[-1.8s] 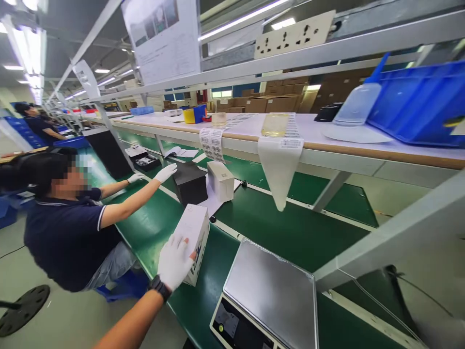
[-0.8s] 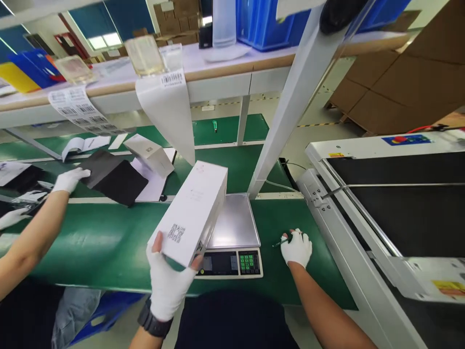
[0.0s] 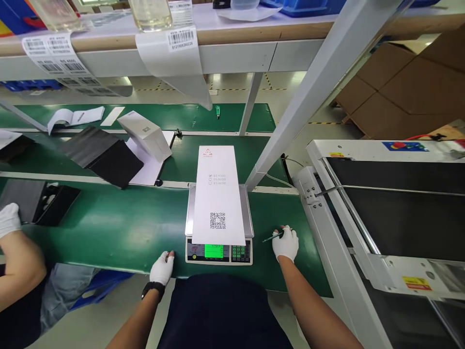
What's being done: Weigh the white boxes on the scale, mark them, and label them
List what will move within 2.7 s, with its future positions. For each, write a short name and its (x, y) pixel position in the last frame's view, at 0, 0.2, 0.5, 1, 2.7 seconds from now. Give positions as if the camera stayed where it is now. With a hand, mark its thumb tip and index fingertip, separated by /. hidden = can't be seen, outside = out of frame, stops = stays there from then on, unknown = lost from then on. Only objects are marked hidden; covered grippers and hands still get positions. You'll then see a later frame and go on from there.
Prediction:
white box with QR code: (218, 195) (218, 195) (218, 195) (227, 204) hidden
green pencil: (273, 237) (277, 235) (297, 210) (282, 153) (276, 131)
right hand: (276, 229)/(278, 226) (277, 227)/(275, 224) (276, 203)/(270, 212) (243, 153)/(241, 164) (238, 124)/(239, 140)

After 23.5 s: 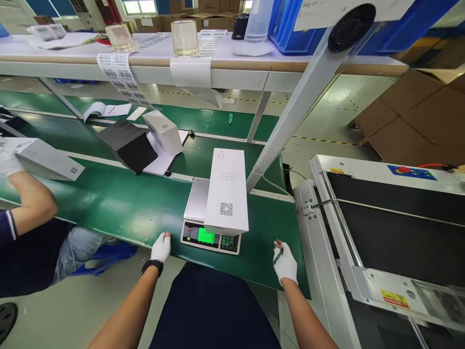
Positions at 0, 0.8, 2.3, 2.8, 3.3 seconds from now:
white box with QR code: (227, 190) (228, 182) hidden (212, 146) (212, 146)
green pencil: (278, 256) (255, 210) (263, 139) (236, 112) (202, 94)
left hand: (169, 231)/(171, 233) (212, 185)/(213, 173) unknown
right hand: (277, 242)/(274, 240) (244, 189)/(246, 182) (240, 142)/(240, 154) (228, 77)/(225, 74) (198, 62)/(199, 65)

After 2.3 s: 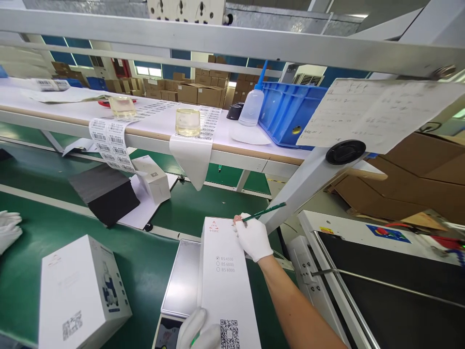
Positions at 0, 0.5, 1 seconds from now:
green pencil: (260, 213) (238, 201) (199, 167)
right hand: (237, 214)/(236, 225) (230, 167)/(225, 160) (198, 141)/(198, 142)

